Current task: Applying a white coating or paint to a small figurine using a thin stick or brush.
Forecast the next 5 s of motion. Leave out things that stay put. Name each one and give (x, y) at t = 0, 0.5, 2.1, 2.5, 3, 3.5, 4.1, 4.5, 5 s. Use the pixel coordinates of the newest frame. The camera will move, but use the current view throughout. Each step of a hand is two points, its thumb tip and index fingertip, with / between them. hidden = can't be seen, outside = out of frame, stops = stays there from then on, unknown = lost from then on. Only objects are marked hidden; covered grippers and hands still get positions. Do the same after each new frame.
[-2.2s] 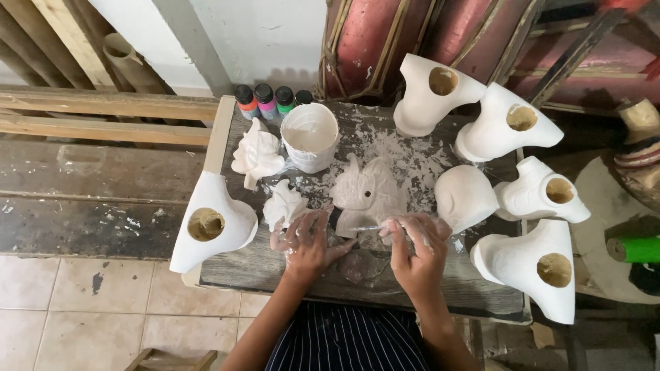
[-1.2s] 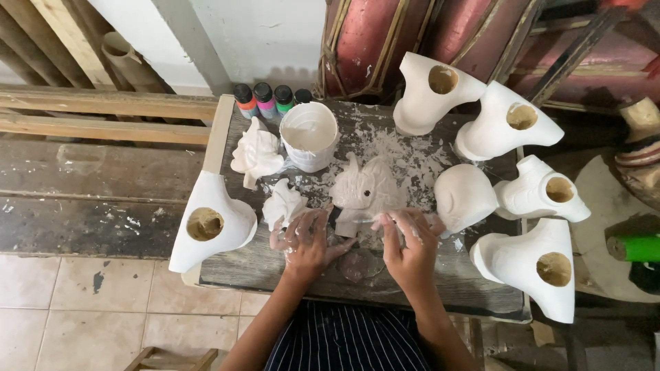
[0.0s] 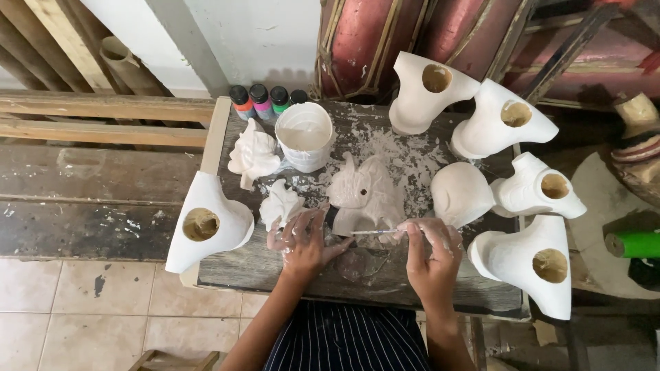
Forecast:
thin paint-covered brush: (379, 232) (393, 221) (395, 207) (403, 206) (403, 208) (406, 199) (408, 176) (414, 205) (417, 220)
left hand: (322, 231)/(354, 238) (311, 232)/(354, 240) (360, 247)/(328, 219) (360, 246)/(329, 219) (362, 245)/(331, 218) (362, 244)/(331, 216) (362, 241)/(331, 215) (363, 240)/(332, 214) (346, 245)/(356, 234)
right hand: (411, 226)/(401, 228) (423, 224)/(411, 226) (448, 217)/(431, 217) (450, 210)/(436, 210) (452, 213)/(438, 212) (453, 204)/(437, 204) (455, 180)/(439, 182) (467, 194)/(452, 203) (471, 221)/(456, 222)

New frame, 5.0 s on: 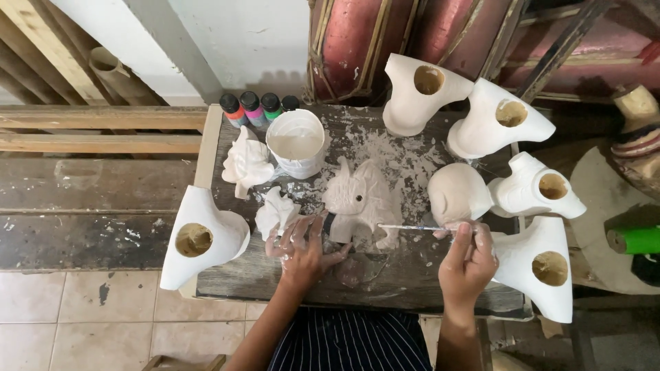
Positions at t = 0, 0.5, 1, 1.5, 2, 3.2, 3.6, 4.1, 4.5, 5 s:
thin paint-covered brush: (411, 228) (412, 228) (413, 187) (401, 171) (407, 167) (397, 166) (408, 184) (394, 168) (413, 191) (402, 171)
left hand: (343, 252)/(352, 241) (317, 241)/(352, 243) (316, 244)/(350, 243) (327, 241)/(353, 241) (350, 253)/(315, 218) (344, 253)/(328, 226) (335, 246)/(351, 241) (350, 262)/(317, 219) (353, 244)/(319, 209) (353, 245)/(318, 212)
right hand: (466, 228)/(451, 229) (466, 230)/(450, 230) (461, 192)/(446, 197) (442, 174)/(429, 172) (448, 171)/(436, 169) (433, 172)/(424, 168) (445, 192)/(435, 187) (430, 176)/(419, 173) (454, 199)/(442, 194) (436, 178)/(425, 176)

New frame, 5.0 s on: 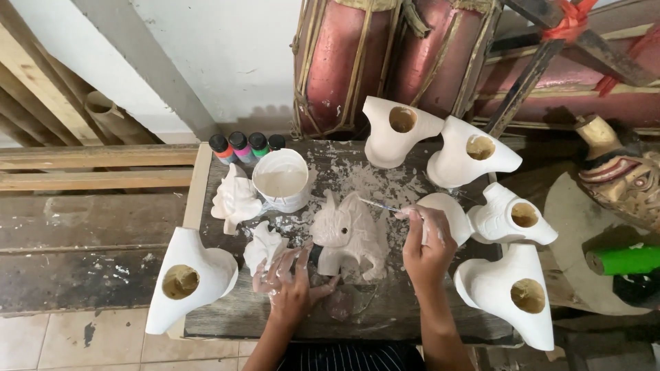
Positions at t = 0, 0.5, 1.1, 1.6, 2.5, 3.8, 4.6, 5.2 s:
thin paint-covered brush: (383, 206) (402, 242) (396, 234) (387, 230) (355, 224) (363, 222) (359, 210) (362, 215)
left hand: (342, 276)/(307, 246) (341, 277)/(324, 261) (323, 272)/(329, 270) (302, 271)/(337, 280) (341, 285)/(311, 249) (342, 283)/(306, 245) (341, 281)/(304, 245) (343, 281)/(302, 255)
right hand: (414, 212)/(405, 210) (440, 253)/(427, 250) (436, 253)/(425, 245) (426, 243)/(418, 237) (365, 214)/(360, 216) (375, 209)/(369, 216) (384, 203)/(382, 204) (389, 203)/(379, 210)

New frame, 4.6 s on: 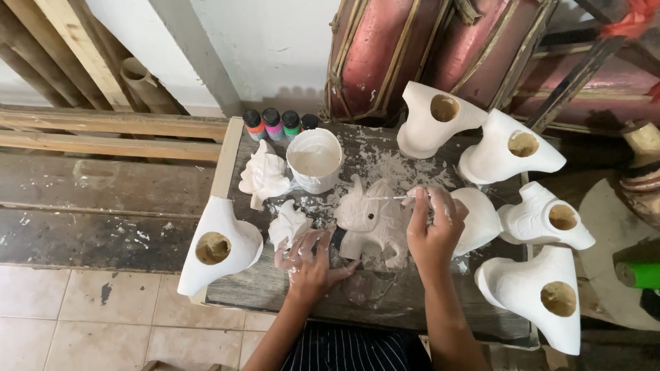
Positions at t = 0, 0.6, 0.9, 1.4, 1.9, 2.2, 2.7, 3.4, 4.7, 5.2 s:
thin paint-covered brush: (389, 198) (392, 202) (380, 173) (352, 157) (352, 157) (346, 156) (356, 117) hidden (328, 166) (328, 166)
carved white-coated figurine with a small hole: (371, 216) (371, 216) (371, 216) (371, 216) (371, 216) (371, 216) (371, 216) (371, 216) (381, 196) (366, 172)
left hand: (364, 266)/(331, 226) (369, 266)/(331, 236) (367, 265)/(330, 236) (367, 271)/(330, 238) (365, 271)/(334, 237) (362, 267)/(325, 242) (363, 268)/(327, 239) (367, 279)/(332, 240) (366, 247)/(343, 225) (379, 222)/(346, 198)
right hand: (420, 192)/(417, 192) (427, 192)/(414, 198) (432, 180)/(414, 179) (415, 164)/(404, 151) (363, 158)/(368, 155) (359, 160)/(359, 163) (359, 117)/(371, 124) (405, 155)/(414, 168) (392, 160)/(390, 169) (376, 132)/(372, 142)

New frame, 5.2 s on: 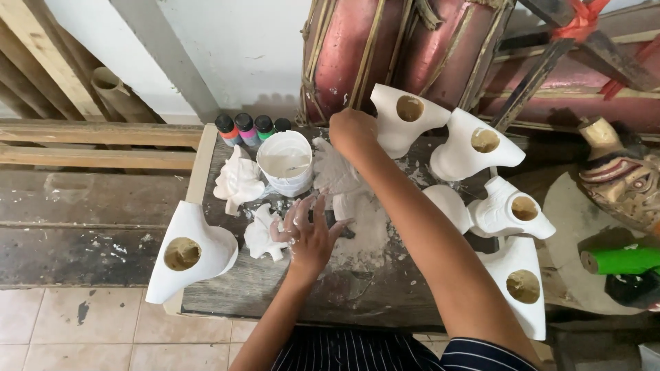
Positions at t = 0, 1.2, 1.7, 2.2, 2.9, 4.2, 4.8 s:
thin paint-covered brush: (300, 167) (300, 167) (300, 167) (300, 167) (300, 167) (305, 165) (302, 149)
small flat black pad: (330, 220) (330, 220) (330, 220) (329, 224) (344, 268) (345, 261) (345, 261)
left hand: (352, 220)/(320, 197) (354, 212)/(311, 187) (342, 237)/(296, 221) (302, 269)/(283, 264) (328, 270)/(313, 254) (336, 258)/(331, 240) (336, 257)/(330, 241)
right hand: (349, 133)/(346, 142) (344, 129)/(342, 131) (334, 129)/(335, 125) (338, 231)/(355, 223) (367, 265)/(368, 257) (305, 166)/(311, 154) (304, 135)/(307, 134)

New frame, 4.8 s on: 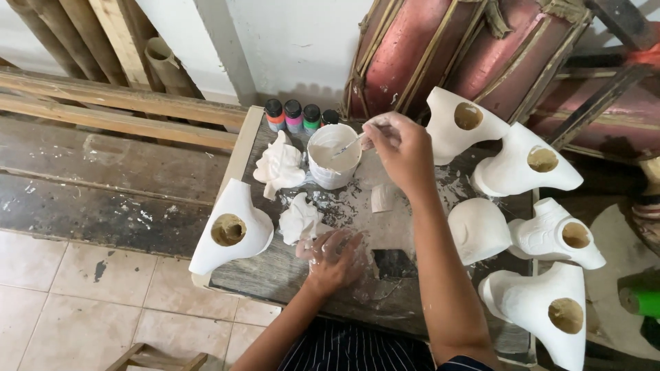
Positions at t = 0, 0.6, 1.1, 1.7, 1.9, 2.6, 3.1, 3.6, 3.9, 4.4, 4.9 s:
thin paint-covered brush: (354, 142) (383, 155) (394, 191) (386, 198) (383, 198) (376, 202) (378, 205) (379, 205) (380, 208) (373, 201) (371, 199)
right hand: (362, 129)/(364, 129) (430, 149)/(427, 150) (431, 200)/(428, 203) (413, 209)/(410, 208) (403, 211)/(402, 209) (386, 218)/(382, 215) (393, 223)/(389, 218) (396, 225)/(389, 222) (393, 226)/(388, 222) (387, 219)/(382, 215) (381, 217)/(377, 213)

